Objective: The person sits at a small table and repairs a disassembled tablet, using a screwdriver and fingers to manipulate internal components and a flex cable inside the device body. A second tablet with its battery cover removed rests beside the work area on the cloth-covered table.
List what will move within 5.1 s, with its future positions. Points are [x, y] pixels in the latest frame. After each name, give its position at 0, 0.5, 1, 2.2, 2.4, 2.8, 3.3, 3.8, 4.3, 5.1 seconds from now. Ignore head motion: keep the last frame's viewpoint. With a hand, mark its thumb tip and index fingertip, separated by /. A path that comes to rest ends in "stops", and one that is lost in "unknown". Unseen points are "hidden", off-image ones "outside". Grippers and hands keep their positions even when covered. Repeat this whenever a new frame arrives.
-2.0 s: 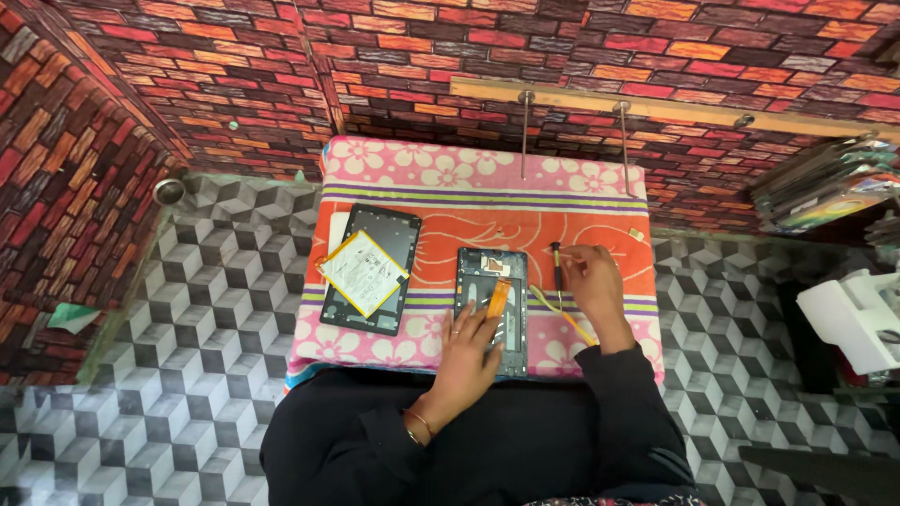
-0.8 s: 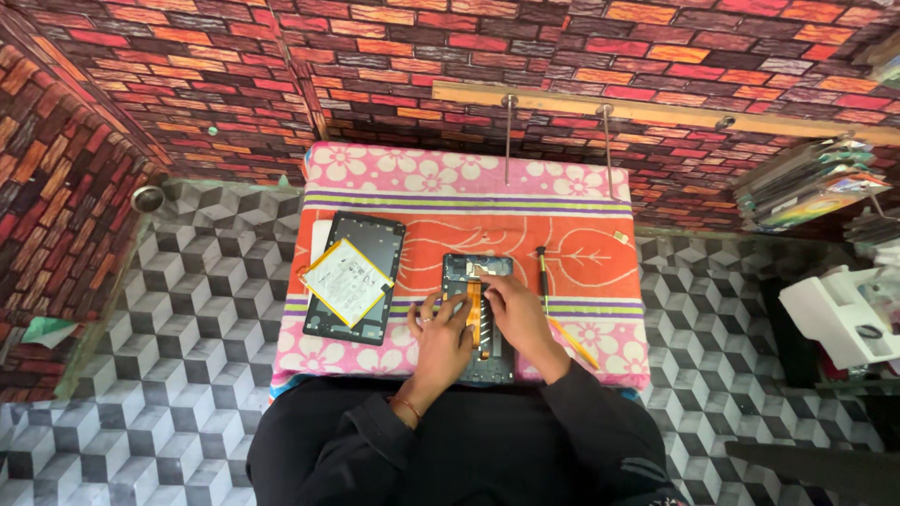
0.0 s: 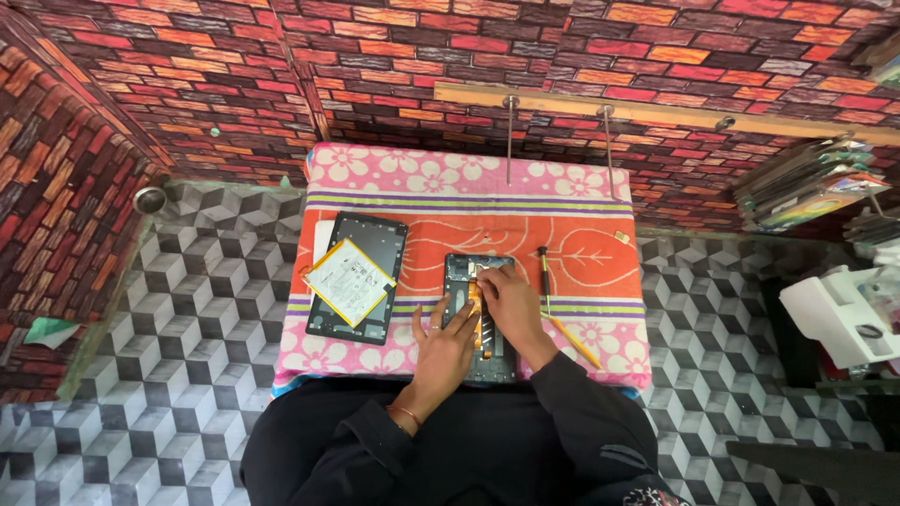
left hand: [473, 338]/[476, 316] [478, 340]/[478, 311] [489, 349]/[479, 312] stops

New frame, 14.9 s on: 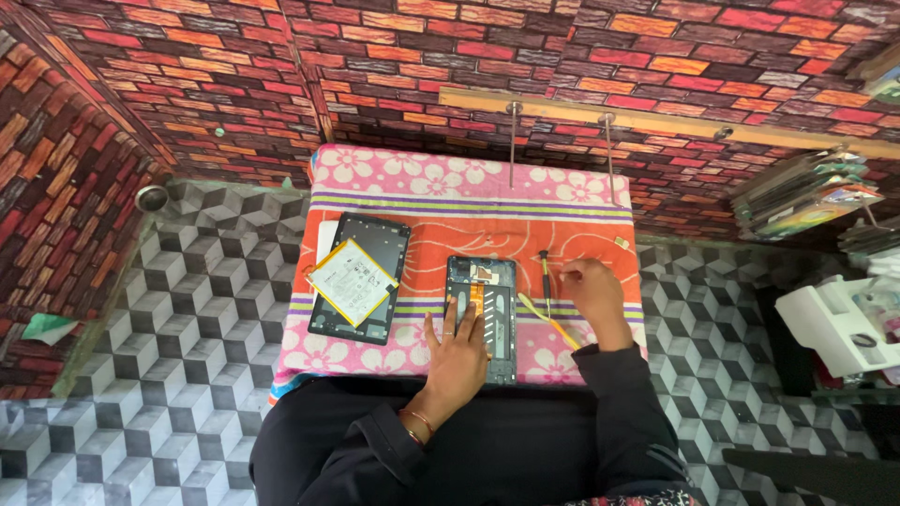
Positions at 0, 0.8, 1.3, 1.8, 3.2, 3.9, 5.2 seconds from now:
left hand: [487, 352]/[479, 318] [486, 353]/[484, 322] [481, 338]/[483, 306] [474, 323]/[485, 306] [493, 361]/[490, 329] [470, 382]/[496, 339] [483, 398]/[506, 359]
right hand: [564, 276]/[565, 271] [551, 270]/[554, 258] [493, 315]/[494, 306] [491, 311]/[496, 301] [526, 279]/[535, 267] [524, 282]/[531, 271] [522, 279]/[530, 274]

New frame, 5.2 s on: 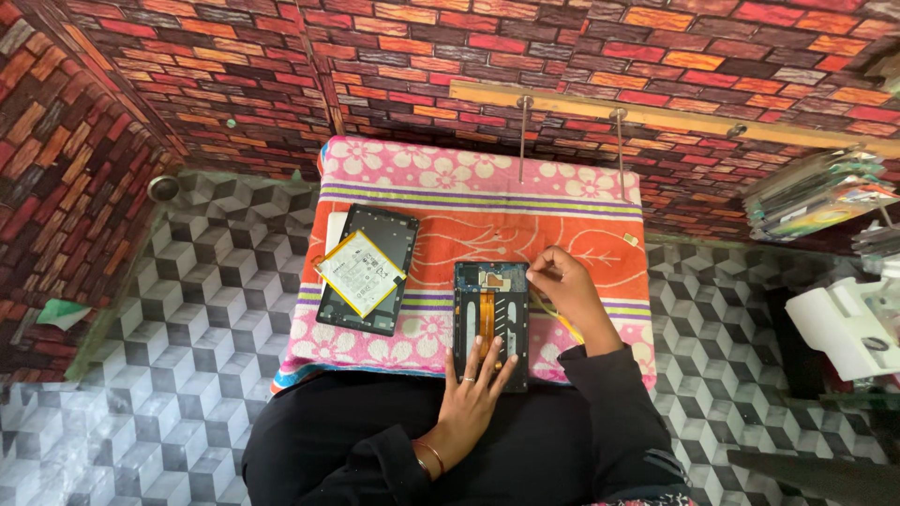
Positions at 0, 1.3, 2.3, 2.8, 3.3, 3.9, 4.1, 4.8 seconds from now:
right hand: [529, 275]/[537, 270] [534, 273]/[539, 271] [511, 288]/[515, 284] [511, 286]/[511, 281] [518, 287]/[516, 270] [511, 292]/[512, 286] stops

